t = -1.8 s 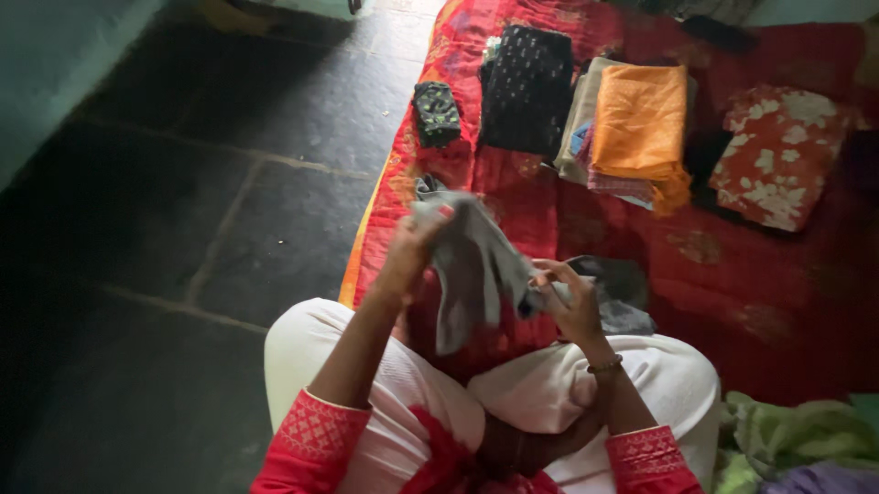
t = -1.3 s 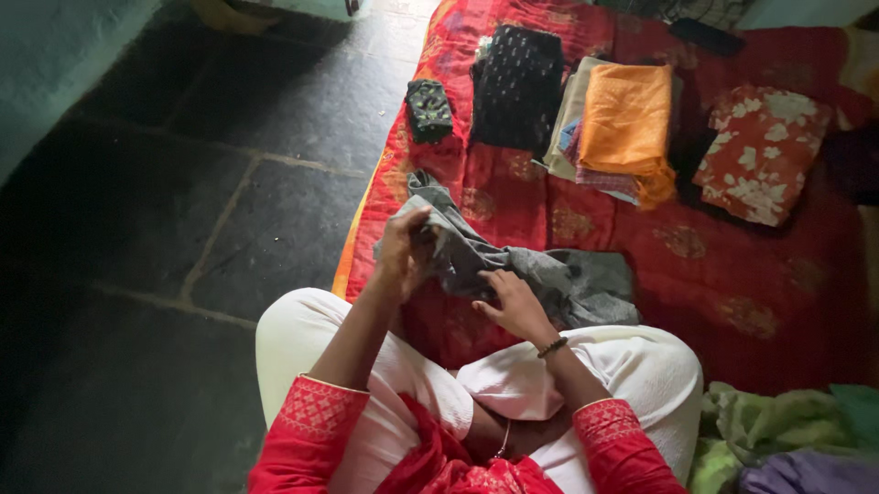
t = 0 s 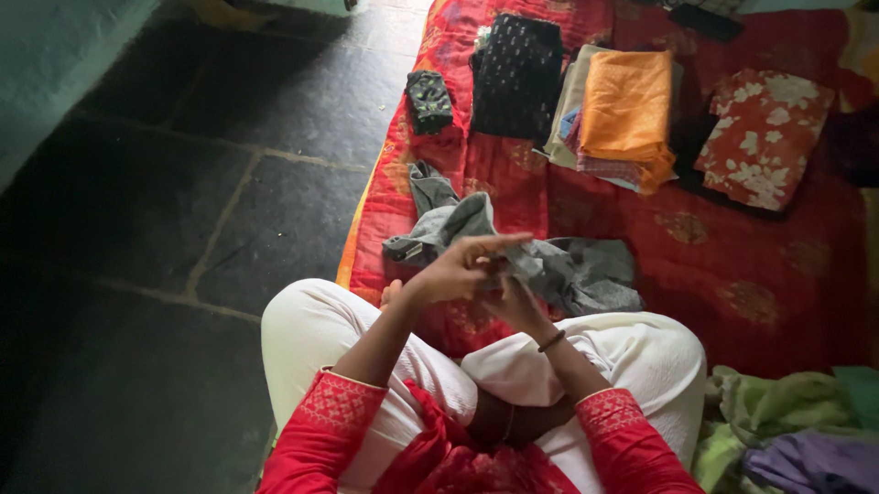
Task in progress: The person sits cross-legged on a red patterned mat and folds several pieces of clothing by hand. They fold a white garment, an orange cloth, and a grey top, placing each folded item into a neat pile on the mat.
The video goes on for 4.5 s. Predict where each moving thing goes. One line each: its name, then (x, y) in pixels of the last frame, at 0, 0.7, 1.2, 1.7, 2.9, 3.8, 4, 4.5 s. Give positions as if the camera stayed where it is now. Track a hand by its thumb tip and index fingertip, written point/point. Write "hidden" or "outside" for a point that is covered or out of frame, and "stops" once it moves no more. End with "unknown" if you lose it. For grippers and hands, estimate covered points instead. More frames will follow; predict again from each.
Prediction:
grey long-sleeved top: (522, 261) (519, 263) (510, 257) (491, 247) (446, 230) (453, 230) (452, 229) (484, 245)
left hand: (503, 277)/(527, 236) (475, 271)/(492, 244) (474, 249)/(479, 229) (447, 225)/(458, 205) (335, 183)/(334, 169) (340, 176)/(327, 161) (316, 177)/(305, 162) (324, 174)/(327, 159)
right hand: (481, 299)/(486, 274) (503, 284)/(504, 269) (524, 263)/(528, 253) (498, 275)/(506, 260) (554, 259)/(549, 242) (591, 251)/(588, 236) (608, 245)/(599, 226) (669, 245)/(665, 232)

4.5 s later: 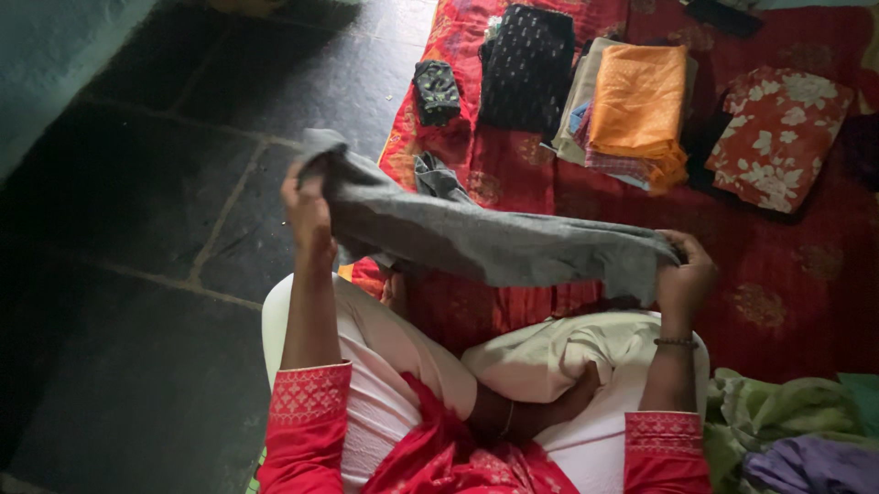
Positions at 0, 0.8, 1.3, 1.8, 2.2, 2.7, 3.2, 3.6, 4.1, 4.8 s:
grey long-sleeved top: (481, 240) (504, 251) (521, 257) (545, 283) (563, 175) (530, 212) (523, 250) (518, 221) (521, 207) (520, 211)
left hand: (320, 165)/(323, 150) (391, 214)/(380, 204) (373, 254)/(365, 240) (342, 289)/(347, 289) (398, 74)/(396, 53) (290, 210)/(296, 196) (364, 289)/(367, 272) (369, 191)/(370, 184) (380, 251)/(370, 212) (410, 252)/(395, 185)
right hand: (667, 245)/(663, 232) (676, 256)/(678, 237) (698, 298)/(692, 270) (783, 332)/(776, 317) (743, 192)/(743, 179) (711, 343)/(706, 322) (693, 348)/(685, 325) (668, 275)/(677, 261) (654, 273)/(673, 258) (594, 254)/(605, 242)

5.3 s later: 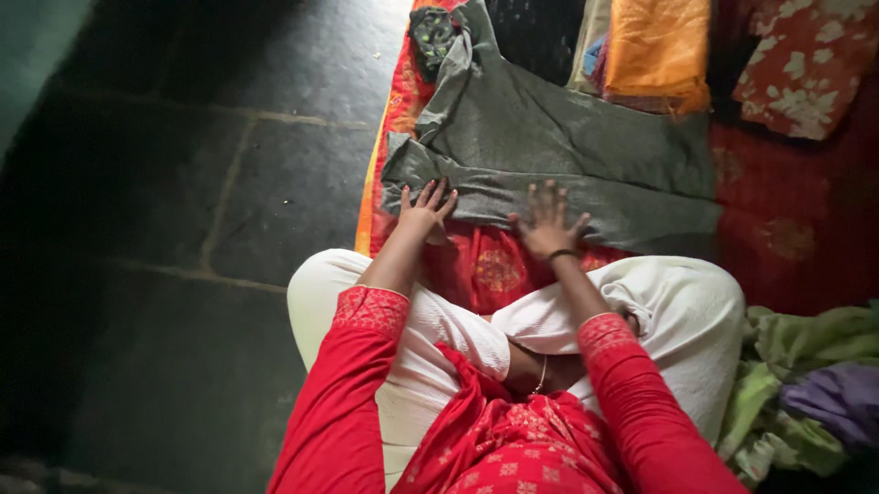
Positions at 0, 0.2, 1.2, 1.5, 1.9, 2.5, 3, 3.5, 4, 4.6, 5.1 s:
left hand: (454, 251)/(455, 194) (462, 247)/(458, 195) (420, 172)/(388, 148) (422, 151)/(411, 141) (439, 179)/(397, 168) (424, 142)/(427, 131) (451, 210)/(436, 175) (445, 244)/(449, 186) (445, 228)/(450, 180) (439, 241)/(448, 183) (447, 225)/(449, 183)
right hand: (511, 219)/(536, 187) (563, 226)/(583, 192) (636, 204)/(661, 175) (635, 202)/(659, 172) (635, 208)/(660, 181) (634, 209)/(660, 185) (592, 218)/(610, 184) (605, 213)/(632, 189) (550, 253)/(551, 215) (551, 252)/(563, 208) (541, 257)/(549, 215)

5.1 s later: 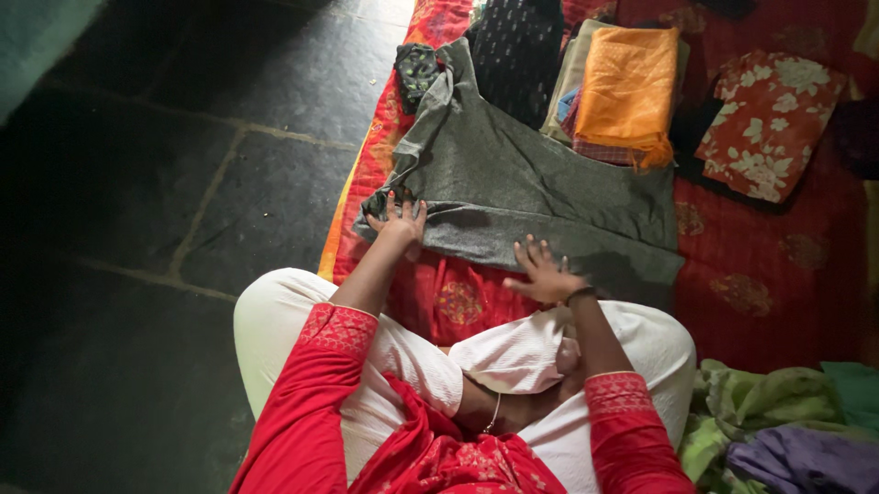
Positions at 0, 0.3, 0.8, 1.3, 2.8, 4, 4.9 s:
left hand: (419, 247)/(424, 205) (417, 245)/(424, 206) (412, 254)/(423, 206) (417, 244)/(425, 205) (424, 221)/(425, 203) (422, 223)/(425, 203) (401, 240)/(412, 192)
right hand: (508, 286)/(519, 245) (562, 255)/(584, 230) (531, 261)/(549, 232) (511, 284)/(526, 239) (514, 280)/(527, 236) (513, 276)/(528, 237) (562, 284)/(591, 242)

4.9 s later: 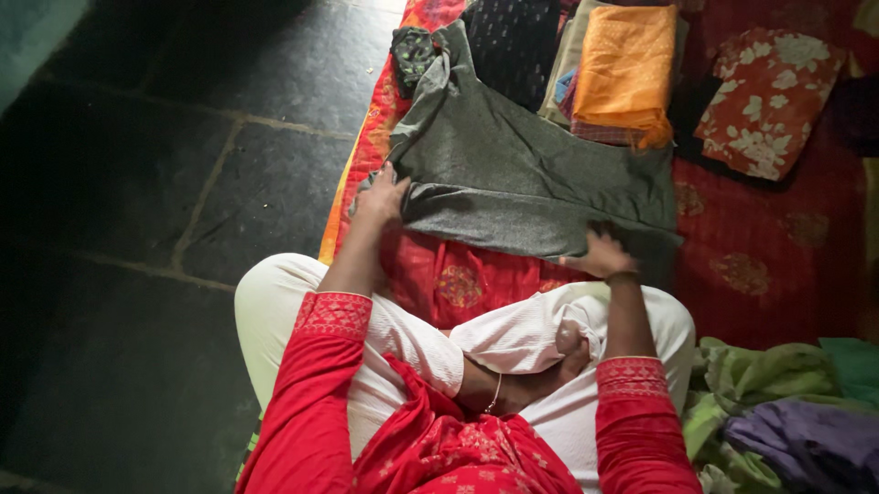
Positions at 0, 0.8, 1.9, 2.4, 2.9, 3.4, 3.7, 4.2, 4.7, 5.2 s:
grey long-sleeved top: (516, 177) (517, 180) (513, 179) (509, 182) (516, 198) stops
left hand: (398, 223)/(408, 174) (411, 176)/(392, 172) (407, 196)/(401, 178) (404, 196)/(404, 202) (402, 208)/(391, 196) (374, 172)/(378, 170) (381, 198)/(382, 177) (386, 179)/(382, 159) (380, 173)/(369, 162) (384, 203)/(365, 165)
right hand: (559, 265)/(589, 222) (538, 274)/(572, 216) (578, 262)/(584, 240) (609, 261)/(614, 259) (614, 257)/(620, 261) (583, 244)/(589, 236) (577, 246)/(587, 235) stops

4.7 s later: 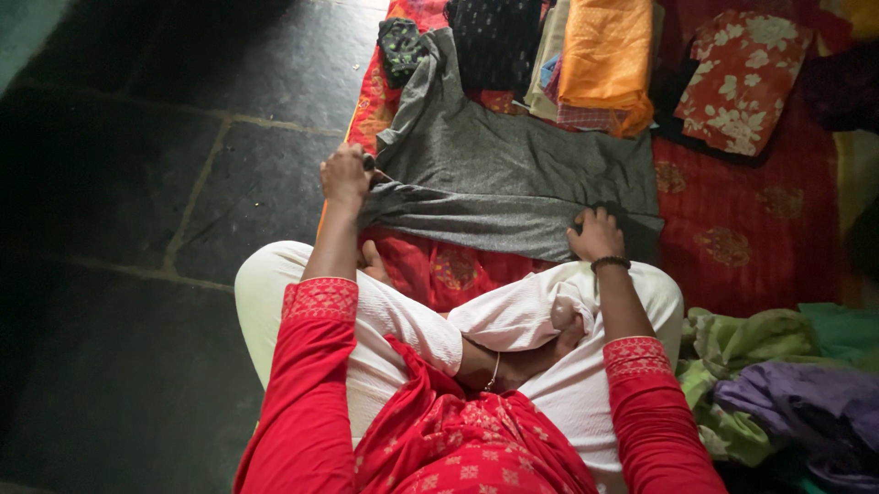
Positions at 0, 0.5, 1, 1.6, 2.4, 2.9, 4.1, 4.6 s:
left hand: (373, 168)/(362, 158) (379, 198)/(359, 162) (372, 186)/(336, 154) (368, 172)/(340, 156) (357, 138)/(346, 123) (359, 126)/(345, 104) (397, 228)/(382, 188) (392, 198)/(386, 181)
right hand: (569, 233)/(581, 220) (568, 234)/(580, 220) (545, 235)/(555, 211) (547, 236)/(557, 212) (547, 237)/(557, 213) (547, 236)/(557, 212) (544, 269)/(542, 216) (570, 251)/(565, 237)

